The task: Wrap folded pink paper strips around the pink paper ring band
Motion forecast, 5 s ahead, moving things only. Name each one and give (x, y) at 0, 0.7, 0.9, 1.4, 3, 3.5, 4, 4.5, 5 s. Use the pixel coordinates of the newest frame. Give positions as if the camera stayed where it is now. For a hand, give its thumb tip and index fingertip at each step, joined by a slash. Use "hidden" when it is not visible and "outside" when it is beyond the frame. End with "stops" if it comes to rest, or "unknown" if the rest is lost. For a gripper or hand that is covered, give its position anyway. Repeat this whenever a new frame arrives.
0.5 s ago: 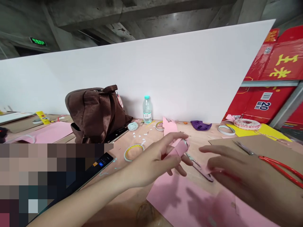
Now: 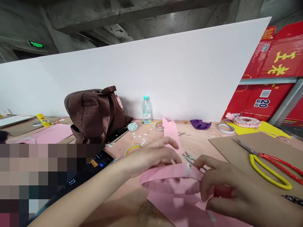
pink paper ring: (171, 178) (183, 156) (166, 189) (160, 196) hidden (165, 196) (184, 178) (194, 155) (190, 153)
pink paper strip: (223, 191) (242, 211) (233, 216) (221, 216) (203, 201) outside (216, 217) (204, 224) outside
left hand: (173, 154)/(175, 148) (157, 123)/(156, 119) (188, 156)/(189, 142) (188, 158)/(189, 163) unknown
right hand: (204, 199)/(205, 206) (230, 152)/(221, 160) (215, 177)/(205, 181) (199, 172)/(192, 181) (196, 203)/(203, 198) outside/(191, 207) (200, 187)/(206, 198) (193, 174)/(198, 185) (192, 174)/(196, 183)

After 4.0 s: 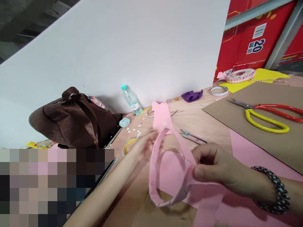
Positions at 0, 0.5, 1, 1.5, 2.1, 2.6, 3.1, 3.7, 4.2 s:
pink paper ring: (171, 167) (181, 138) (177, 137) (176, 138) (181, 138) (183, 137) (190, 140) (192, 145) (195, 145)
pink paper strip: (208, 199) (199, 205) (198, 210) (200, 206) (194, 194) (209, 190) (206, 190) (207, 198) hidden
right hand: (187, 174)/(199, 177) (183, 158)/(191, 166) (181, 159)/(189, 164) (182, 160)/(196, 163) (184, 161)/(209, 161) (183, 158)/(188, 156) (187, 178)/(195, 173) (188, 186)/(203, 182) (189, 188)/(205, 184)

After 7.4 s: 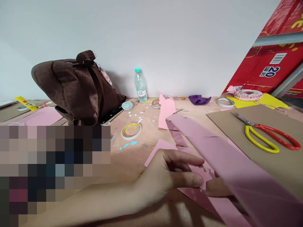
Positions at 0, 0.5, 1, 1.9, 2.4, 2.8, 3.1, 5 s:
pink paper ring: (227, 164) (187, 172) (183, 174) (206, 143) (172, 128) (174, 134) (168, 117) (180, 137)
pink paper strip: hidden hidden hidden (201, 166) (193, 134) (203, 125) (202, 120) (184, 131)
left hand: (212, 186)/(207, 165) (199, 176)/(194, 160) (200, 171)/(189, 162) (196, 152)/(199, 159) (172, 124)/(171, 126) (167, 122)/(169, 124) (165, 119)/(164, 119) (138, 142)/(137, 137)

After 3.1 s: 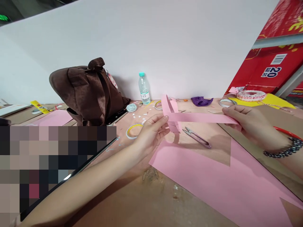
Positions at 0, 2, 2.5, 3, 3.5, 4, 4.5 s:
pink paper ring: (170, 115) (183, 134) stops
pink paper strip: (204, 118) (187, 130) (193, 128) stops
white tape roll with yellow core: (135, 131) (134, 135) (176, 169) (183, 170) (187, 184) (182, 200) (186, 195)
left hand: (168, 117)/(167, 118) (143, 140)/(142, 136) (155, 187)/(163, 183) (167, 177)/(169, 161) (177, 189)/(178, 173) (171, 192)/(164, 193) (158, 178)/(163, 181)
right hand: (223, 108)/(232, 122) (210, 137)/(205, 136) (181, 175)/(176, 177) (185, 179)/(194, 187) (180, 195)/(186, 205) (180, 226)/(185, 226) (184, 210)/(192, 215)

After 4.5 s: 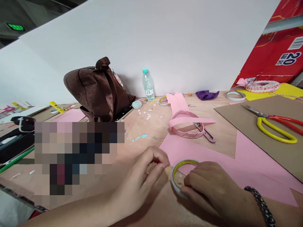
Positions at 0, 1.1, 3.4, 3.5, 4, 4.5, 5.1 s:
pink paper strip: (195, 120) (195, 120) (195, 120) (195, 120) (195, 120) (195, 120) (202, 125)
white tape roll with yellow core: (187, 178) (202, 166) (220, 158) stops
small pink thread snips: (205, 132) (205, 132) (210, 187) (210, 186) (251, 156) stops
cut piece of white tape: hidden hidden (159, 208) (156, 216) (166, 218) (180, 222) (256, 183)
left hand: (161, 164)/(166, 166) (170, 174)/(163, 169) (117, 224)/outside (116, 220)/outside unknown
right hand: (185, 190)/(193, 196) (192, 177)/(193, 178) (211, 183)/(227, 192) (215, 188)/(226, 196) (196, 178)/(184, 156) outside (248, 154)/(248, 157)

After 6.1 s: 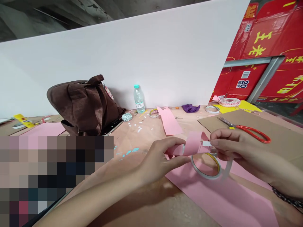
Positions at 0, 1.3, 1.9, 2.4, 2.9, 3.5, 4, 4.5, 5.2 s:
pink paper ring: (192, 147) (192, 156) (191, 151) (198, 151) (196, 153) (194, 153) (197, 153) (197, 156) (197, 158)
pink paper strip: (194, 140) (202, 147) (200, 140) (216, 145) (211, 149) (208, 147) (212, 150) (189, 143) (194, 146)
cut piece of white tape: (227, 161) (225, 164) (226, 182) (212, 174) (209, 175) hidden hidden (209, 159) (207, 167)
left hand: (193, 158)/(190, 148) (191, 162)/(195, 155) (183, 152)/(192, 142) (198, 165)/(213, 160) (194, 160)/(198, 172) (200, 171)/(200, 183) (210, 174)/(200, 185) (195, 164)/(189, 176) (197, 170)/(194, 180)
right hand: (208, 145)/(213, 149) (214, 154)/(214, 154) (204, 158)/(209, 162) (199, 160)/(197, 158) (200, 163)/(196, 163) (198, 160)/(201, 167) (199, 161)/(204, 169) (207, 154)/(208, 150) (207, 164)/(205, 159)

